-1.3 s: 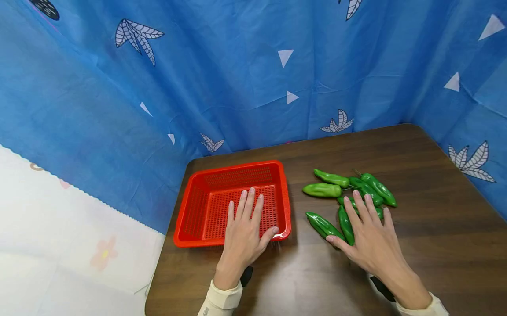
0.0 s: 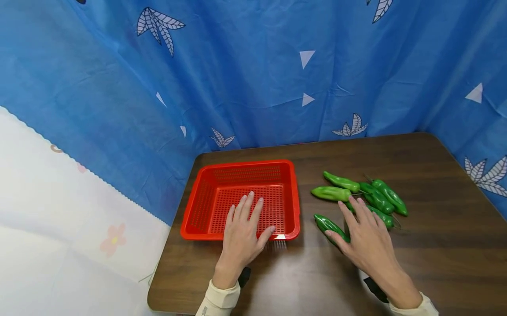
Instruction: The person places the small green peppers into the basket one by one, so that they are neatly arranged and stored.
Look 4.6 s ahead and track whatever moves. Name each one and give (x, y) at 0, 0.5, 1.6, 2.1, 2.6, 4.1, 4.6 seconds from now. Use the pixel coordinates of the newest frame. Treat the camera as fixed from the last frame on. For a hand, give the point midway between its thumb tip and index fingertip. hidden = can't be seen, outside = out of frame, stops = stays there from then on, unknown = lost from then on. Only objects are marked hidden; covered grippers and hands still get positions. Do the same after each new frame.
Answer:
short dark green pepper: (329, 227) (329, 227) (327, 229) (330, 227) (329, 199) (246, 163) (233, 178)
left hand: (267, 214) (235, 211) (200, 216) (197, 215) (197, 216) (204, 215) (205, 216)
right hand: (335, 220) (330, 225) (333, 235) (335, 232) (332, 203) (246, 165) (233, 181)

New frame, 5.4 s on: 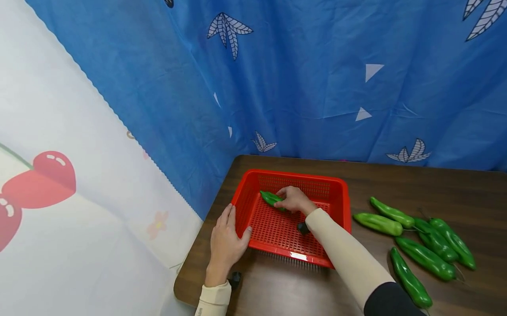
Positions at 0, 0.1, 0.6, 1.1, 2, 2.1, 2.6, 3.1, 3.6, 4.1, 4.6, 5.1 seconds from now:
right hand: (274, 201) (275, 201) (280, 197) (284, 180) (337, 166) (347, 167) (388, 178) (390, 204) (385, 215) (381, 222) stops

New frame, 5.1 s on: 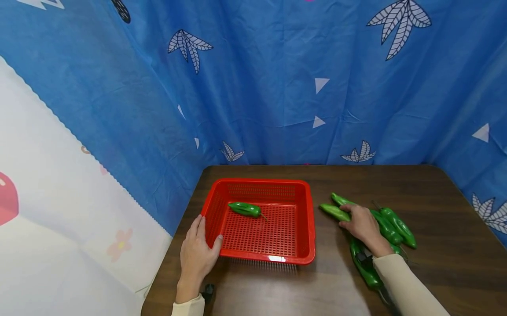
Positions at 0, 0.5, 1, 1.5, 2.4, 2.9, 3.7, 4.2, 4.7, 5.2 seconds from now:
plump light green pepper: (336, 212) (334, 212) (337, 202) (336, 191) (295, 166) (259, 171) (236, 201) (236, 211) (234, 216) (239, 223)
right hand: (341, 217) (340, 215) (342, 206) (341, 195) (300, 169) (265, 176) (240, 203) (240, 216) stops

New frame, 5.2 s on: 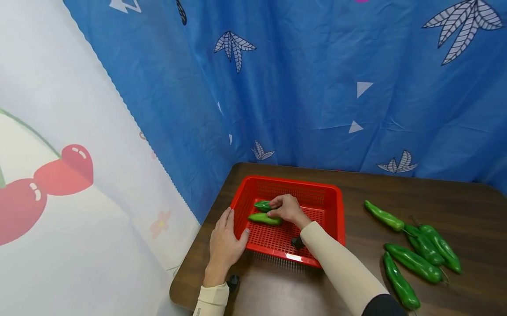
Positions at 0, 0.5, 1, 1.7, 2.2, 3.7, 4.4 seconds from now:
right hand: (268, 212) (272, 188) (293, 160) (366, 145) (390, 167) (393, 205) (386, 216)

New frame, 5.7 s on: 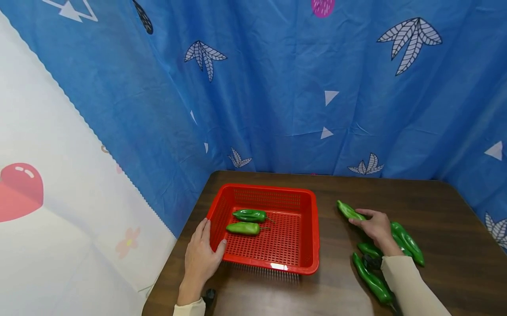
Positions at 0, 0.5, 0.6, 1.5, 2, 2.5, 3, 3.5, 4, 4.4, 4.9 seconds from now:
slender light green pepper: (352, 213) (354, 205) (354, 202) (324, 181) (292, 180) (264, 197) (247, 215) (238, 228) (237, 232) (238, 237) (238, 239)
right hand: (355, 216) (357, 207) (356, 205) (327, 183) (295, 182) (266, 200) (249, 217) (240, 229) (237, 235) (239, 239) (239, 241)

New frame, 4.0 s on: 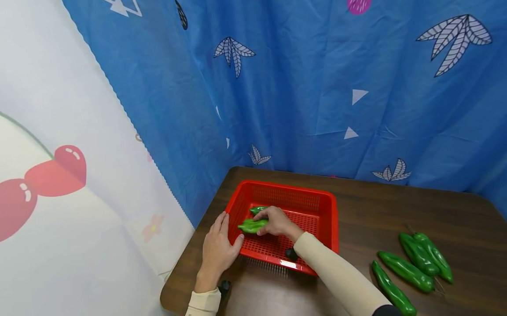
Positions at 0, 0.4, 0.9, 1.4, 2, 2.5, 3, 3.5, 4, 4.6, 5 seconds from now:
right hand: (254, 230) (255, 234) (256, 236) (257, 235) (253, 225) (260, 202) (286, 176) (317, 165) (360, 164) (419, 179) (448, 199)

